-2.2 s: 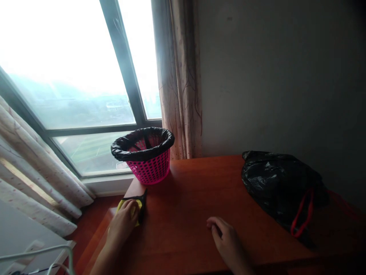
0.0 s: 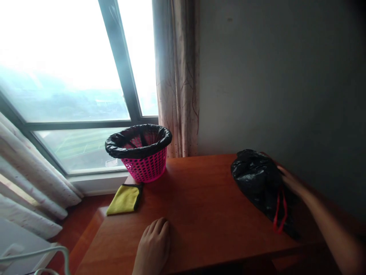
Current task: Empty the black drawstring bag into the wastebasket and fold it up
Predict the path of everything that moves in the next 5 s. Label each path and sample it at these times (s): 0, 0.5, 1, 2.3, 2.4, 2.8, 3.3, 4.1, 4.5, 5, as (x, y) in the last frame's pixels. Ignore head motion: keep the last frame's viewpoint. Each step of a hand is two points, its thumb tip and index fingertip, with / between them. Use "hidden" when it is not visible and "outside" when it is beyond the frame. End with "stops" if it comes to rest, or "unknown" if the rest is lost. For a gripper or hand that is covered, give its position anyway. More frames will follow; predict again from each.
black drawstring bag: (261, 186) (234, 185) (212, 186) stops
left hand: (163, 232)/(171, 225) (165, 234)/(173, 226) (181, 200)/(186, 194) (210, 184)/(210, 185) (204, 179)/(205, 181) (190, 184)/(191, 185) (218, 192)/(223, 189) (215, 189)/(215, 191) (215, 190)/(215, 192) (209, 189)/(210, 191)
right hand: (272, 170)/(267, 167) (241, 178)/(234, 169) (233, 169)/(231, 160) (230, 183)/(226, 182) (236, 182)/(232, 182) (241, 187)/(238, 186) (227, 192)/(226, 186) (224, 192)/(221, 186) (224, 191)/(221, 191) (232, 193)/(229, 191)

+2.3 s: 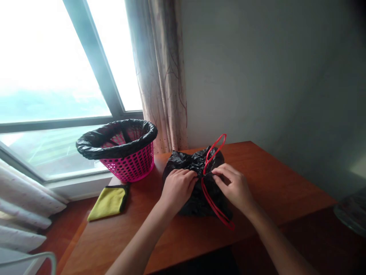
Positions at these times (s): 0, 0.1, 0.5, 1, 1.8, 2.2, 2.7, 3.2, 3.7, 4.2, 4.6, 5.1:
left hand: (196, 178)/(197, 179) (190, 174)/(192, 176) (176, 181)/(178, 181) (204, 186)/(209, 183) (202, 183)/(202, 185) (202, 184)/(202, 185) (195, 183)/(197, 186) (203, 192)/(206, 187) (200, 196)/(194, 198) (187, 197)/(181, 195) (177, 177)/(179, 174) (171, 196)/(174, 190)
right hand: (216, 175)/(212, 175) (222, 174)/(218, 174) (228, 178)/(224, 177) (213, 185)/(212, 179) (211, 185)/(208, 179) (211, 184)/(208, 184) (219, 185)/(216, 184) (219, 183)/(219, 183) (224, 187)/(223, 187) (222, 206)/(227, 201) (231, 176)/(226, 190) (233, 209)/(228, 201)

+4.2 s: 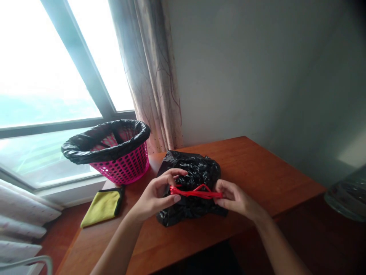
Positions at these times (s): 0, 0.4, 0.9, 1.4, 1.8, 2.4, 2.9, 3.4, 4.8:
left hand: (180, 197)/(174, 196) (170, 178)/(173, 174) (164, 197)/(168, 191) (207, 249)/(213, 255) (193, 184)/(190, 192) (187, 184)/(185, 186) (171, 189)/(178, 171) (132, 202)/(146, 178) (190, 215)/(197, 200)
right hand: (217, 203)/(221, 198) (225, 173)/(220, 187) (227, 206)/(223, 198) (221, 202)/(210, 200) (209, 184)/(204, 181) (209, 185)/(197, 182) (215, 187)/(206, 170) (243, 182)/(234, 168) (219, 193)/(207, 176)

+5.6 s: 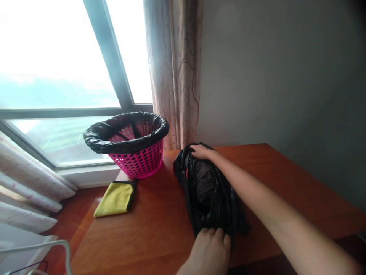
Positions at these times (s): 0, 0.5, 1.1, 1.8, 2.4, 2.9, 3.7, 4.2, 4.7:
black drawstring bag: (209, 193) (207, 192) (212, 189) (213, 196) (213, 200) (214, 202) (206, 201) stops
dark gray garment: (204, 182) (204, 182) (204, 182) (201, 181) (200, 185) (199, 187) (165, 130) (138, 85) (136, 131)
left hand: (228, 260)/(227, 248) (221, 217)/(221, 213) (189, 186)/(190, 170) (197, 187)/(200, 167) (193, 189)/(194, 169) (190, 191)/(199, 170) (185, 185)/(191, 174) (128, 146)/(124, 137) (132, 149)/(128, 147)
right hand: (192, 153)/(187, 151) (204, 157)/(197, 150) (247, 186)/(237, 181) (205, 189)/(195, 169) (207, 186)/(202, 178) (205, 187)/(200, 175) unknown

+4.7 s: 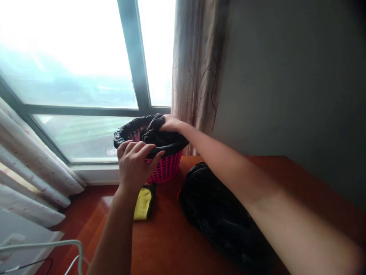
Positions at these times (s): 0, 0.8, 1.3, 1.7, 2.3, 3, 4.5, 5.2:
black drawstring bag: (222, 215) (222, 215) (227, 213) (255, 206) (246, 212) (230, 201) (233, 205) (231, 204)
left hand: (161, 153)/(156, 150) (156, 161)/(155, 150) (187, 197)/(180, 187) (212, 189)/(201, 171) (208, 222)/(207, 205) outside/(254, 261) (191, 257)/(181, 228) (186, 250)/(178, 238)
right hand: (157, 130)/(159, 126) (221, 150)/(216, 142) (272, 194)/(265, 191) (305, 167)/(297, 158) (267, 199)/(257, 188) (287, 251)/(273, 245) (327, 250)/(320, 242) (323, 249)/(313, 241)

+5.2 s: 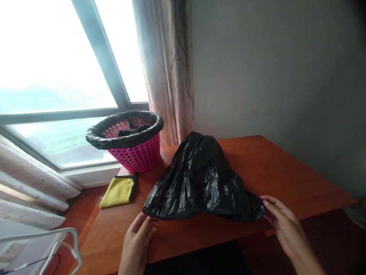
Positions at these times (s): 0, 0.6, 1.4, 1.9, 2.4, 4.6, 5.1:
black drawstring bag: (201, 180) (201, 184) (204, 160) (214, 171) (214, 208) (220, 198) (222, 197)
left hand: (154, 217)/(153, 211) (142, 218)/(141, 211) (153, 168)/(149, 164) (152, 204)/(147, 197) (142, 237)/(141, 223) (178, 141)/(177, 144) (180, 142)/(179, 145)
right hand: (265, 202)/(262, 198) (271, 200)/(270, 195) (269, 145)/(272, 145) (288, 200)/(287, 195) (308, 227)/(302, 220) (248, 144)/(250, 147) (251, 147)/(252, 148)

